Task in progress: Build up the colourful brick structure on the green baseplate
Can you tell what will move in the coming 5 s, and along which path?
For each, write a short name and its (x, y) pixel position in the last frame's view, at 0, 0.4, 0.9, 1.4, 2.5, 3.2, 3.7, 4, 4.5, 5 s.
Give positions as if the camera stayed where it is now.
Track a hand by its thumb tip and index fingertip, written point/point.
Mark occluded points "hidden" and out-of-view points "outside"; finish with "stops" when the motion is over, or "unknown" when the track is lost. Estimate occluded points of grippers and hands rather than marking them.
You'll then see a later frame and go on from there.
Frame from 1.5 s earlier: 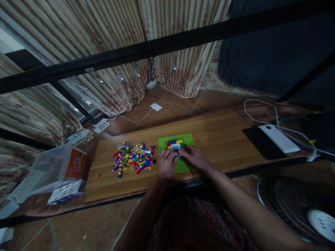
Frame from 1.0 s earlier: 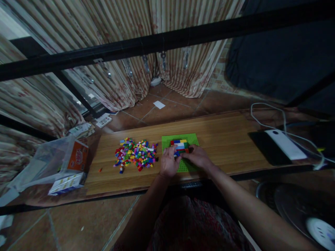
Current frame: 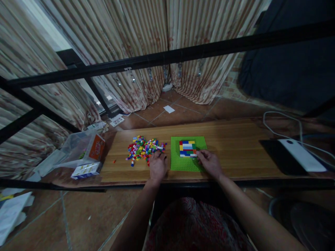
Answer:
left hand: (166, 159)/(167, 158) (169, 158)/(170, 156) (179, 158)/(184, 156) (183, 156)/(186, 153) (182, 157)/(185, 157) (156, 164)/(158, 162) (150, 165)/(151, 162) (153, 162)/(152, 159) (152, 164)/(152, 161) (153, 161)/(154, 160)

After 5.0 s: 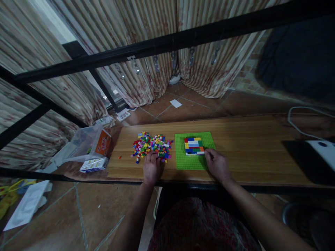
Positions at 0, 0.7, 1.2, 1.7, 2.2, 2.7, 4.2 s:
small white brick: hidden (183, 151) (185, 152) (185, 153) (186, 153) (185, 153) (165, 147)
left hand: (158, 158)/(159, 158) (183, 152)/(184, 153) (184, 152)/(185, 152) (184, 153)/(186, 153) (186, 153)/(187, 153) (186, 154)/(186, 153) (172, 146)/(170, 152)
right hand: (206, 152)/(203, 153) (206, 152)/(202, 153) (206, 152)/(202, 153) (206, 152)/(202, 153) (206, 151)/(202, 153) (206, 152)/(202, 153) (213, 145)/(209, 146)

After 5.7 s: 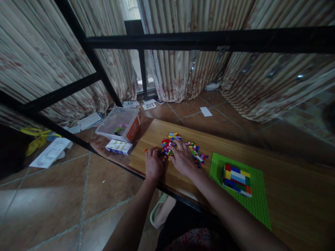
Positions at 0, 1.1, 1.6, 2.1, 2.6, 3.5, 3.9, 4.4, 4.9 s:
white rectangular brick: hidden hidden (187, 154) (216, 178) (245, 167) (238, 168) (237, 168) (235, 169) (241, 171)
right hand: (171, 156)/(168, 148) (176, 148)/(173, 150) (190, 156)/(189, 152) (215, 178)/(215, 178) (249, 167)/(245, 164) (240, 169)/(236, 166) (238, 169)/(234, 167) (236, 170)/(232, 167) (243, 172)/(238, 169)

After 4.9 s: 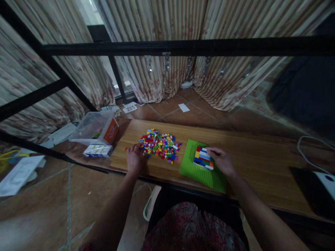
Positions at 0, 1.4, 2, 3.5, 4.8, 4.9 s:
right hand: (207, 151)/(205, 150) (162, 160)/(164, 159) (164, 159)/(164, 159) (215, 151)/(212, 151) (224, 151)/(222, 149) (225, 152)/(222, 150)

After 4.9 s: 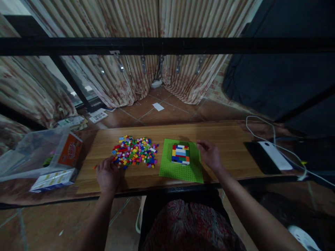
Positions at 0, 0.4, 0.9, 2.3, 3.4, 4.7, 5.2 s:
long white brick: (153, 150) (153, 150) (153, 150) hidden (208, 154) (190, 142) (187, 142)
right hand: (197, 144)/(196, 143) (176, 165)/(172, 165) (183, 162)/(179, 166) (153, 157)/(148, 157) (212, 155)/(211, 157) (192, 143)/(188, 139) (187, 143)/(186, 140)

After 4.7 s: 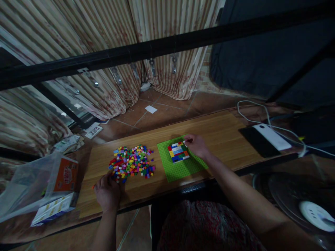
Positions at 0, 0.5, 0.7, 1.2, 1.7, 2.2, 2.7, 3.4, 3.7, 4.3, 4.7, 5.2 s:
small purple brick: hidden hidden hidden hidden hidden hidden hidden (150, 172) (150, 175) (151, 192) (150, 166) hidden
left hand: (111, 179)/(113, 173) (111, 179)/(113, 173) (111, 179)/(113, 174) (111, 179)/(113, 174) (111, 180)/(113, 173) (112, 181)/(114, 174) (112, 181)/(114, 174) (111, 180)/(113, 174) (113, 183)/(112, 180) (150, 190)/(152, 195) (139, 180)/(140, 183) (137, 180)/(136, 174)
right hand: (187, 142)/(182, 139) (182, 143)/(180, 140) (183, 139)/(181, 142) (180, 142)/(179, 143) (181, 142)/(179, 144) (164, 163)/(160, 162) (150, 177)/(148, 174) (149, 175)/(148, 174) (150, 178)/(149, 176) (150, 194)/(151, 193) (151, 168)/(150, 168) (146, 156)/(144, 156)

